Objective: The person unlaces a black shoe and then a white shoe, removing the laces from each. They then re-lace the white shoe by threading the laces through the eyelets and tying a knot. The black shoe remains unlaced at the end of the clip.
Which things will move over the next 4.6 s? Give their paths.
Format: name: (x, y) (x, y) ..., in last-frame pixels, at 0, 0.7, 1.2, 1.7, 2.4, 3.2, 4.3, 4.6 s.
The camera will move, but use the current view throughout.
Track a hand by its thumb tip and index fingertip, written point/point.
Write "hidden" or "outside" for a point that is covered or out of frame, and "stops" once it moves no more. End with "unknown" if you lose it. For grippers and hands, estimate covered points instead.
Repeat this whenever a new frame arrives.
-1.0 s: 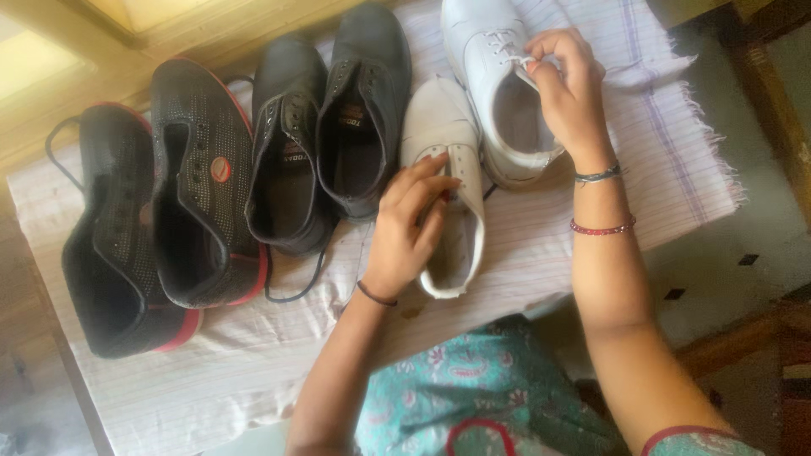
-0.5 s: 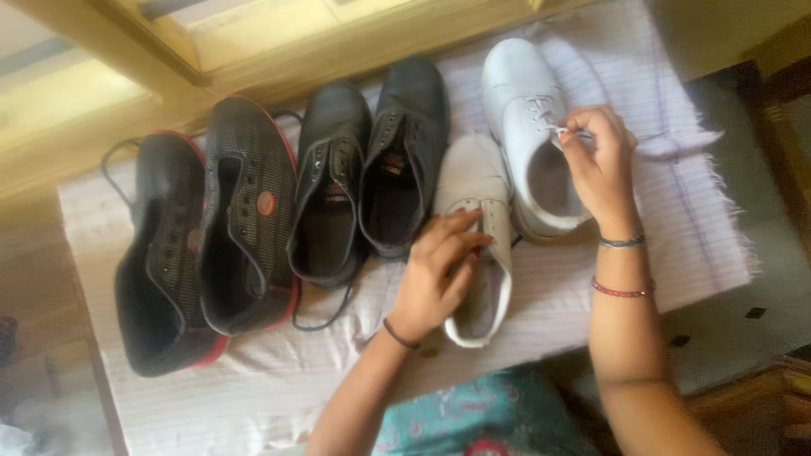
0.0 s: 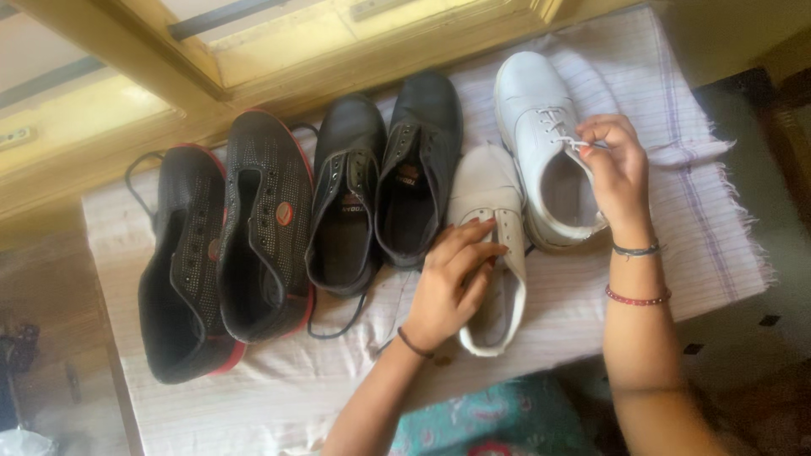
white shoelace: (566, 137) (617, 146) (569, 136) (574, 129) (565, 134) (608, 153) (565, 137) (566, 128)
right hand: (584, 148)/(583, 145) (786, 159)/(758, 152) (609, 138)/(603, 120) (598, 138)/(578, 120) (575, 141)/(579, 135) (725, 163)/(644, 139) (579, 156)/(580, 127) (592, 146)/(577, 136)

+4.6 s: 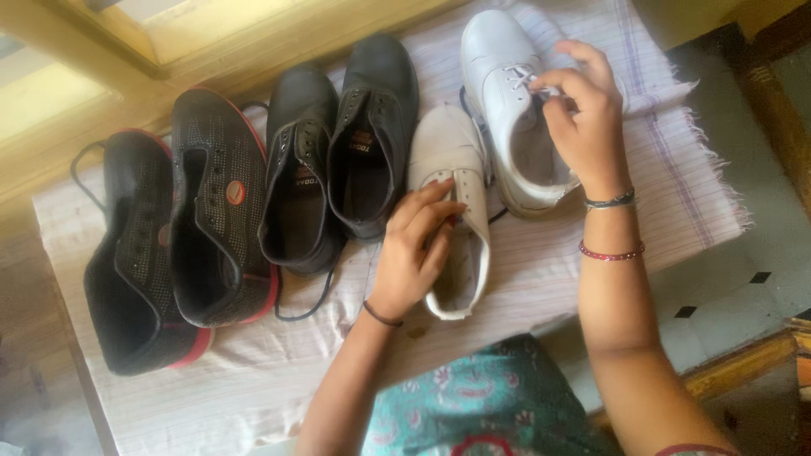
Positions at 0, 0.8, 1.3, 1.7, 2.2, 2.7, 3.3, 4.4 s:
white shoelace: (527, 80) (533, 86) (526, 107) (544, 109) (576, 117) (536, 161) (544, 118) (539, 103)
white laced shoe: (513, 109) (513, 109) (509, 114) (514, 119) (519, 130) stops
right hand: (555, 96)/(538, 86) (548, 93)/(552, 93) (521, 147)/(528, 154) (630, 119)/(573, 107) (775, 114)/(672, 60) (670, 165)/(526, 175) (550, 89)/(553, 79) (559, 83)/(578, 55)

